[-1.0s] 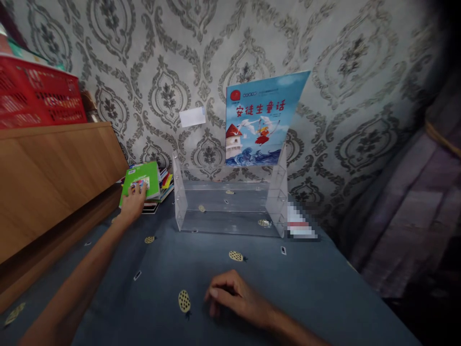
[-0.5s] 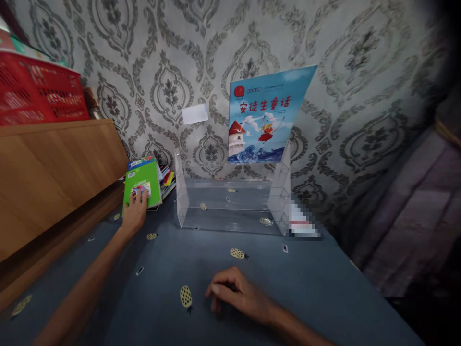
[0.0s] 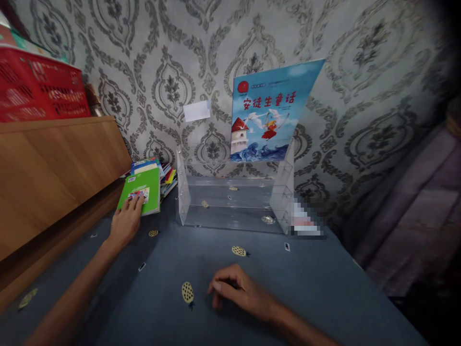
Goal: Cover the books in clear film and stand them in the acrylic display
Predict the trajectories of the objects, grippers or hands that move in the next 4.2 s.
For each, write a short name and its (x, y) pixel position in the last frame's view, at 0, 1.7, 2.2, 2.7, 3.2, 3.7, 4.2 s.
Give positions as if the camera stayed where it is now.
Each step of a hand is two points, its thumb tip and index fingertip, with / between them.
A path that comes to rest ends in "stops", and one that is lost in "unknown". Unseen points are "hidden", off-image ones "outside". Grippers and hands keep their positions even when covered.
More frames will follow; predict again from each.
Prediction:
green paperback book: (140, 193) (145, 259) (161, 309) (205, 300) (217, 300) (221, 275) (220, 269)
left hand: (135, 212)/(143, 197) (153, 226)/(154, 220) (184, 259)/(189, 243) (228, 254)/(229, 242) (227, 247)/(227, 236) (211, 247)/(217, 235) (209, 241)/(212, 233)
right hand: (210, 283)/(211, 299) (209, 287)/(210, 301) outside (242, 315)/(216, 284) (258, 290)/(247, 284) (248, 309)/(246, 303) (252, 305)/(243, 283)

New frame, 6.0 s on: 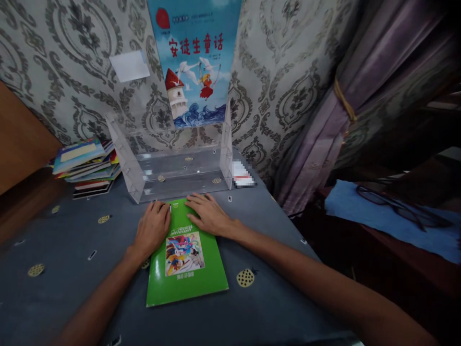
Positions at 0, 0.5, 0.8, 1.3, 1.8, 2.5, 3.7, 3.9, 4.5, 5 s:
green paperback book: (184, 248) (172, 251) (175, 252) (176, 253) (176, 253) (175, 252) (164, 251) stops
left hand: (169, 211)/(172, 210) (180, 209)/(183, 207) (215, 234)/(201, 225) (212, 228)/(205, 227) (213, 226)/(203, 229) (212, 230)/(205, 230) (197, 235)/(192, 233) (197, 235)/(193, 234) stops
right hand: (187, 216)/(183, 205) (217, 205)/(208, 201) (222, 199)/(213, 195) (224, 197)/(216, 194) (224, 198)/(216, 195) (225, 198)/(216, 198) (217, 210)/(206, 207) (216, 210)/(204, 207) (214, 212)/(204, 211) (218, 209)/(206, 208)

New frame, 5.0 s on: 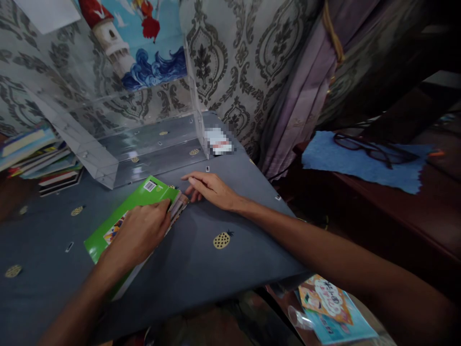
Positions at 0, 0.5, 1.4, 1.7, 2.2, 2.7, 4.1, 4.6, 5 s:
green paperback book: (133, 231) (132, 231) (132, 228) (133, 231) (136, 228) (140, 232) (145, 228) stops
left hand: (169, 211)/(168, 213) (170, 212)/(169, 215) (173, 219)/(172, 206) (159, 225)/(162, 214) (122, 242)/(123, 221) (133, 236)/(129, 231) (160, 180)/(167, 179) stops
right hand: (188, 180)/(179, 181) (189, 181)/(178, 180) (181, 201)/(183, 203) (182, 200)/(181, 202) (177, 213)/(179, 214) (175, 194)/(166, 189) (184, 185)/(170, 170) stops

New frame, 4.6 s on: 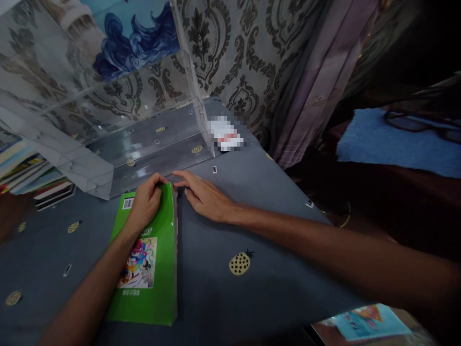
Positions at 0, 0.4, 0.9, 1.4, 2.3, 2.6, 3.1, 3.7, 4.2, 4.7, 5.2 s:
green paperback book: (143, 252) (143, 251) (143, 252) (142, 252) (142, 252) (142, 252) (141, 253) (142, 252) (142, 252) (144, 253) (144, 241)
right hand: (187, 192)/(168, 175) (186, 192)/(169, 176) (186, 193)/(168, 176) (186, 193)/(166, 175) (186, 194)/(167, 175) (186, 195)/(168, 176) (186, 195)/(168, 176) (187, 194)/(168, 175) (188, 194)/(167, 176) (181, 202)/(165, 191) (163, 206)/(161, 190)

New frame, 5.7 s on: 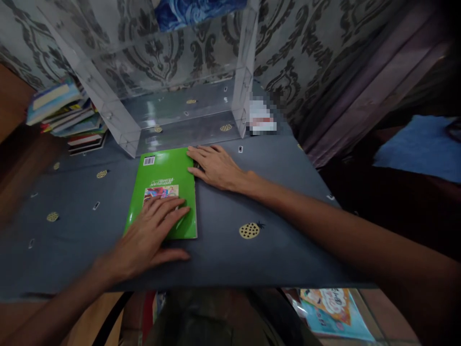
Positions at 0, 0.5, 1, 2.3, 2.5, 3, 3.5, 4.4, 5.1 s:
green paperback book: (162, 192) (165, 192) (170, 197) stops
left hand: (187, 248)/(192, 211) (191, 232)/(196, 209) (190, 232)/(196, 211) (188, 231)/(194, 212) stops
right hand: (189, 168)/(186, 155) (192, 171)/(185, 166) (217, 216)/(193, 214) (220, 226)/(190, 212) (221, 227)/(190, 209) (220, 227)/(190, 210) (221, 227)/(189, 210) (221, 227)/(190, 212) (222, 227)/(190, 216)

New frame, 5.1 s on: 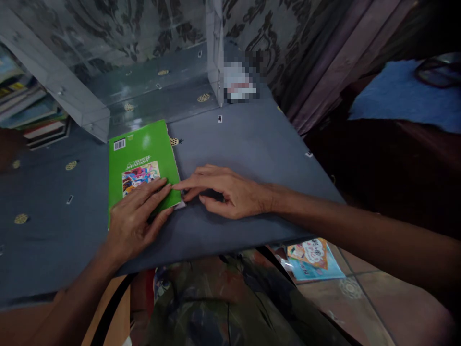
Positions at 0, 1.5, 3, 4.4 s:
green paperback book: (143, 172) (130, 177) (143, 177) (144, 179)
left hand: (169, 207)/(176, 185) (167, 221)/(180, 209) (142, 142)/(147, 134) (151, 137)/(168, 128)
right hand: (203, 197)/(166, 189) (186, 209)/(167, 207) (164, 167)/(155, 156) (166, 152)/(159, 144)

